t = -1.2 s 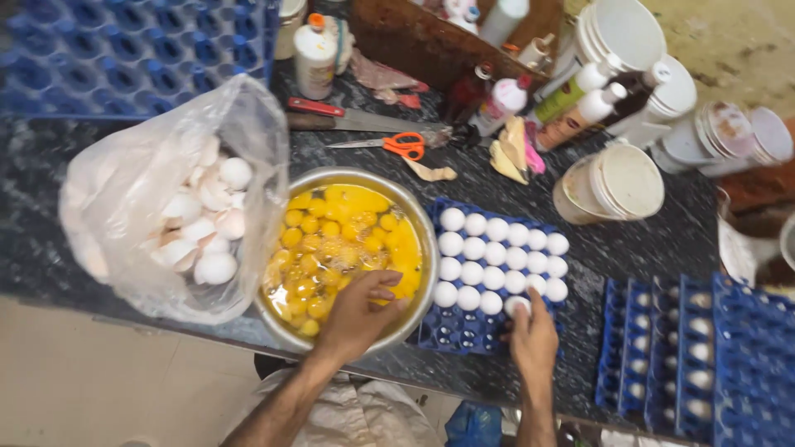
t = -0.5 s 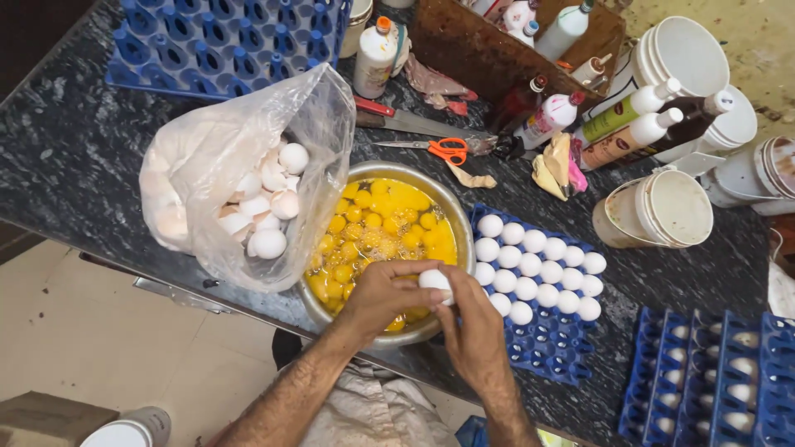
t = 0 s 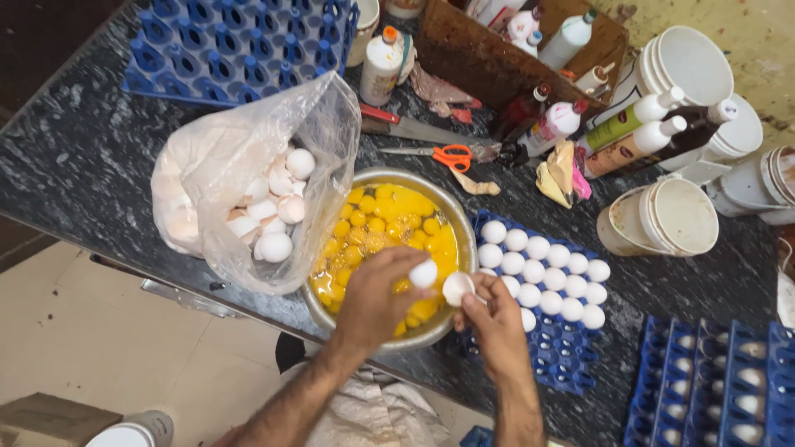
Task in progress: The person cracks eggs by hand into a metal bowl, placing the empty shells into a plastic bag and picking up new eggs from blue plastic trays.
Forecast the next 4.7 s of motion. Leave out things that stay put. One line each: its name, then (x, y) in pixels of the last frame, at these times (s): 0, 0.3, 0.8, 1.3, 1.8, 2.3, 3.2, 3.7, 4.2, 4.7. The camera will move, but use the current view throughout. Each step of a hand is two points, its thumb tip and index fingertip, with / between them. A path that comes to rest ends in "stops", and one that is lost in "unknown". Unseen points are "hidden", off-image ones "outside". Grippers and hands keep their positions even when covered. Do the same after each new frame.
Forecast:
white egg: (441, 281) (418, 266) hidden hidden hidden hidden hidden hidden hidden hidden
white egg: (525, 319) (525, 319) (528, 317) (460, 324) (443, 288) (442, 281) hidden hidden hidden hidden
white egg: (508, 311) (508, 311) (508, 311) (508, 311) (508, 311) hidden hidden (510, 320) (446, 302) (457, 288)
left hand: (432, 292)/(428, 254) (399, 278)/(378, 230) (388, 291)/(392, 251) (444, 298)/(446, 303) (441, 296)/(447, 272) (438, 292)/(436, 262) (278, 243)/(246, 199) (452, 307)/(448, 288) (443, 311)/(447, 286) (442, 302)/(442, 266)
right hand: (469, 294)/(467, 279) (443, 282)/(449, 271) (522, 309)/(549, 299) (451, 332)/(466, 308) (442, 304)/(451, 266) (449, 299)/(457, 264) (476, 273)/(473, 252) (506, 323)/(514, 305) (446, 317)/(457, 281) (472, 305)/(478, 278)

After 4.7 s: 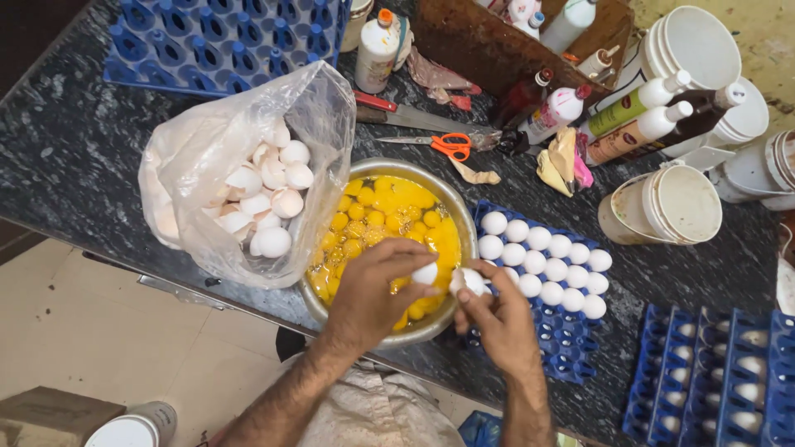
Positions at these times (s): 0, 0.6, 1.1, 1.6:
white egg: (479, 292) (479, 292) (482, 311) (439, 290)
left hand: (432, 292)/(432, 255) (252, 243)/(242, 187) (445, 296)/(445, 280) (438, 299)/(443, 271)
right hand: (464, 293)/(471, 266) (495, 264)/(502, 245) (481, 318)/(496, 294) (445, 306)/(454, 272)

